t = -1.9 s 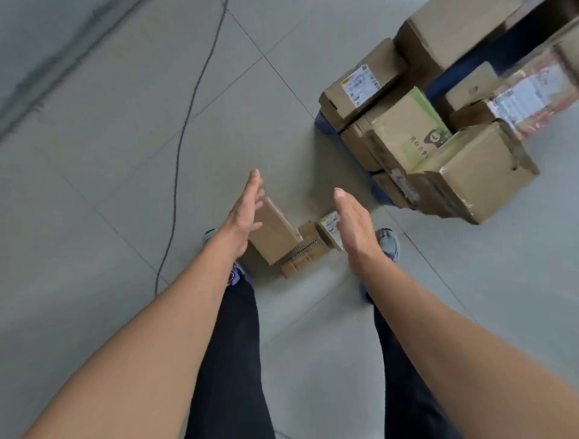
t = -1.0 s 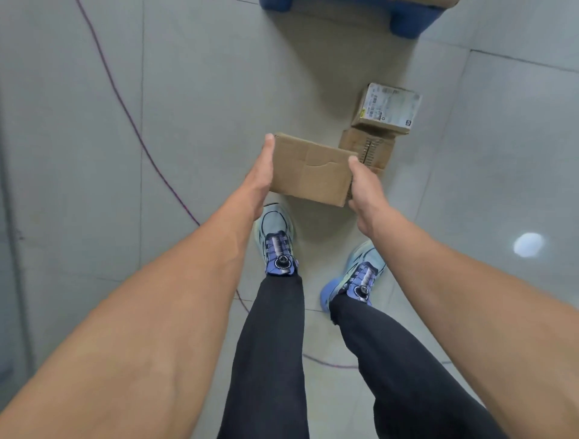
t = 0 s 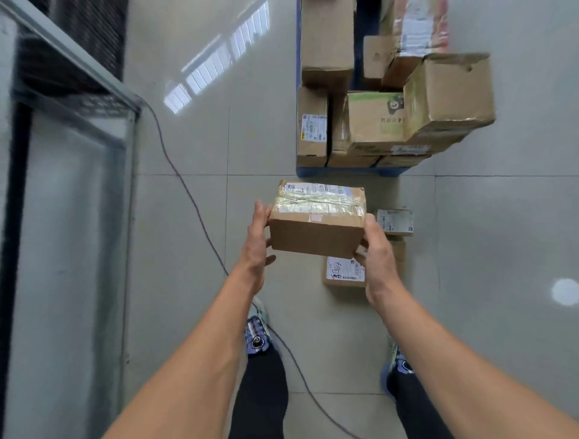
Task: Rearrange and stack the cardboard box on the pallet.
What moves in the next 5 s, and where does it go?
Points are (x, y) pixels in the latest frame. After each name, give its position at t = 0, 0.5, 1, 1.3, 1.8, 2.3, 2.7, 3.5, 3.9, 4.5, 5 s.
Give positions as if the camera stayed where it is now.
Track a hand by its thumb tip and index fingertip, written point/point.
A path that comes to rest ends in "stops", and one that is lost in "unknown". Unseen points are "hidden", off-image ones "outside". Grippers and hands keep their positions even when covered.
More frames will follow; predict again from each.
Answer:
plain brown taped cardboard box: (318, 218) (291, 150) (312, 115) (316, 112) (328, 110) (327, 112) (325, 115) (314, 116) stops
cardboard box with handwritten shipping label: (346, 270) (346, 270) (346, 270) (346, 270) (346, 270) (346, 270) (346, 270) (346, 270) (346, 270) (342, 271) (347, 258)
left hand: (260, 201)/(286, 205) (231, 105)/(256, 128) (282, 44)/(295, 82) (296, 35)/(304, 73) (312, 40)/(312, 67) (302, 47)/(303, 71) (302, 48)/(303, 71) (365, 68)/(365, 87) (369, 185)/(366, 191) (342, 255)/(336, 263) (345, 229)/(348, 244)
right hand: (367, 216)/(347, 215) (344, 144)/(333, 150) (350, 130)/(339, 135) (344, 128)/(336, 135) (332, 131)/(330, 138) (329, 141)/(349, 144) (326, 142)/(347, 145) (358, 165)/(366, 170) (376, 234)/(376, 236) (374, 268)/(364, 268) (382, 260)/(367, 265)

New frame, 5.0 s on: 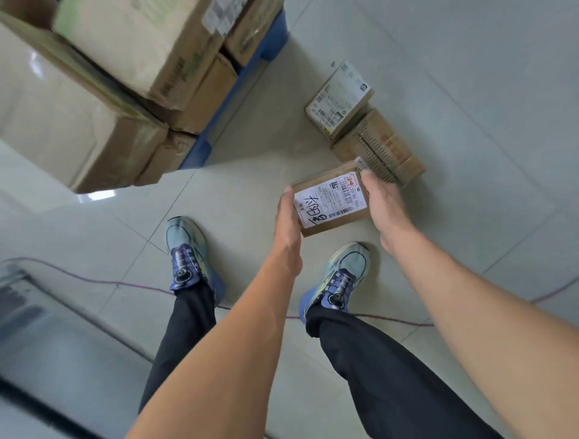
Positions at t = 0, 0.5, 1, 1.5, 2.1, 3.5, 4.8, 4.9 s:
cardboard box with handwritten shipping label: (329, 199) (286, 94) outside outside outside outside stops
cardboard box with zipper tear strip: (380, 149) (380, 149) (380, 149) (380, 149) (380, 149) (380, 149) (405, 148) (418, 137)
left hand: (286, 191)/(309, 199) outside/(222, 50) unknown
right hand: (363, 177)/(354, 193) (407, 80)/(353, 116) outside outside (154, 31)/(141, 43) (272, 57)/(274, 78) (461, 157)/(428, 155) (486, 142)/(445, 141)

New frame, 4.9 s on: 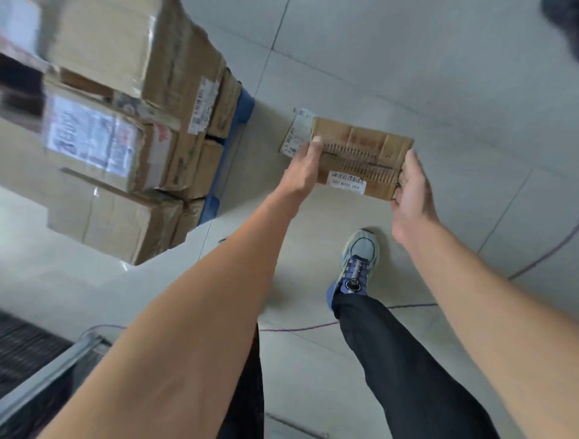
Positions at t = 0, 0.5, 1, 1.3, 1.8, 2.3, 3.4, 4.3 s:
cardboard box with zipper tear strip: (359, 158) (258, 66) outside outside outside outside outside outside
left hand: (318, 136)/(326, 147) outside/(155, 47) outside outside outside outside outside outside
right hand: (403, 152)/(380, 155) (411, 41)/(335, 77) outside outside outside outside outside outside

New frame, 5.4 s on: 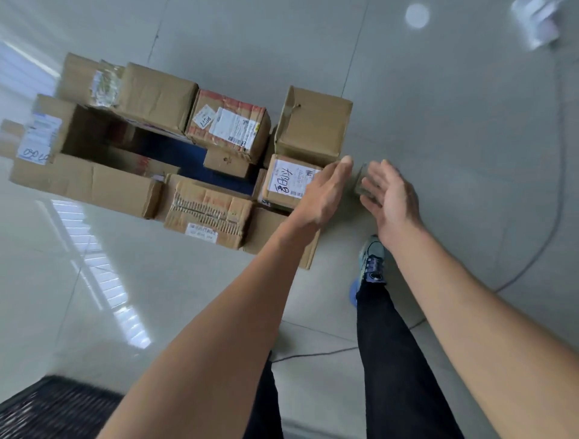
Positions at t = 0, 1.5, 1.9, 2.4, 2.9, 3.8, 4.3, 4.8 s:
small cardboard box with white label top: (361, 179) (373, 178) (392, 177) (396, 181) (244, 176) (109, 186) (123, 192) (130, 188)
left hand: (351, 157)/(349, 164) (358, 175)/(357, 183) (372, 171)/(371, 181) (367, 161)/(381, 175) (180, 152)/(209, 175) (34, 167)/(83, 180) (60, 202)/(102, 206) (76, 203)/(107, 205)
right hand: (380, 164)/(368, 165) (387, 155)/(376, 169) (425, 156)/(408, 165) (453, 172)/(426, 182) (299, 159)/(265, 169) (126, 179)/(140, 185) (118, 155)/(137, 164) (121, 151)/(136, 159)

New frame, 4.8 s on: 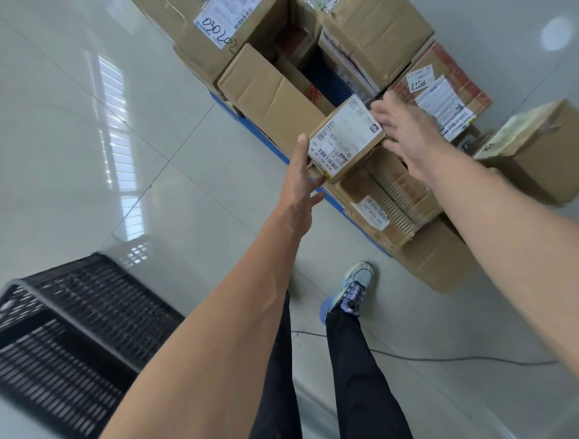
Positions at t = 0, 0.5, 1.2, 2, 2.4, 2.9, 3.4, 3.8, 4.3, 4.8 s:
cardboard box with zipper tear strip: (391, 197) (391, 197) (391, 197) (391, 197) (391, 197) (397, 184) (414, 172) (419, 191) (422, 202) (402, 214)
small cardboard box with white label top: (346, 137) (353, 145) (340, 136) (319, 123) stops
left hand: (306, 134)/(318, 146) (321, 141)/(323, 149) (299, 136)/(307, 142) (282, 128)/(287, 136) (296, 171)/(300, 177) (377, 187)/(390, 196) (402, 143)/(404, 160) (403, 161)/(407, 182) (409, 177)/(403, 191) (410, 180)/(398, 177)
right hand: (386, 97)/(369, 107) (389, 109)/(373, 118) (379, 105)/(362, 118) (352, 95)/(336, 109) (397, 116)/(386, 121) (429, 163)/(410, 180) (448, 172)/(433, 175) (447, 194)/(428, 201) (450, 205)/(432, 211) (464, 202)/(455, 199)

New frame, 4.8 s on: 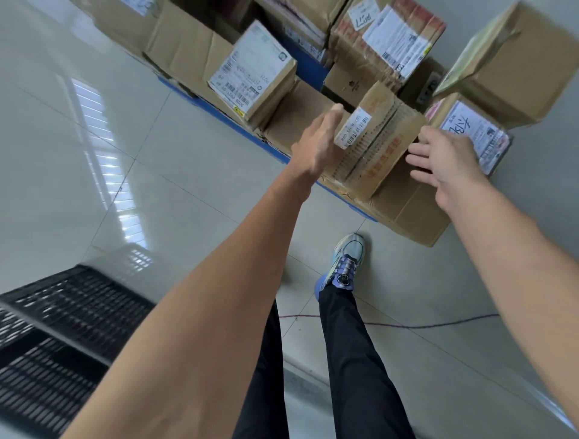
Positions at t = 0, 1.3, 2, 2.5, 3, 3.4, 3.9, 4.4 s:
small cardboard box with white label top: (252, 72) (308, 99) (305, 116) (306, 116) (297, 116) (297, 120) (294, 126) (282, 119)
left hand: (349, 108)/(345, 116) (257, 57)/(279, 87) (270, 69)/(282, 97) (275, 81)/(289, 106) (256, 123)/(276, 131) (261, 137)/(294, 129) (262, 138)/(300, 132) (180, 106)/(219, 120)
right hand: (423, 132)/(416, 134) (342, 90)/(338, 87) (328, 116)/(331, 110) (329, 114)/(333, 115) (322, 84)/(320, 91) (308, 101)/(305, 106) (302, 102)/(292, 110) (248, 45)/(259, 32)

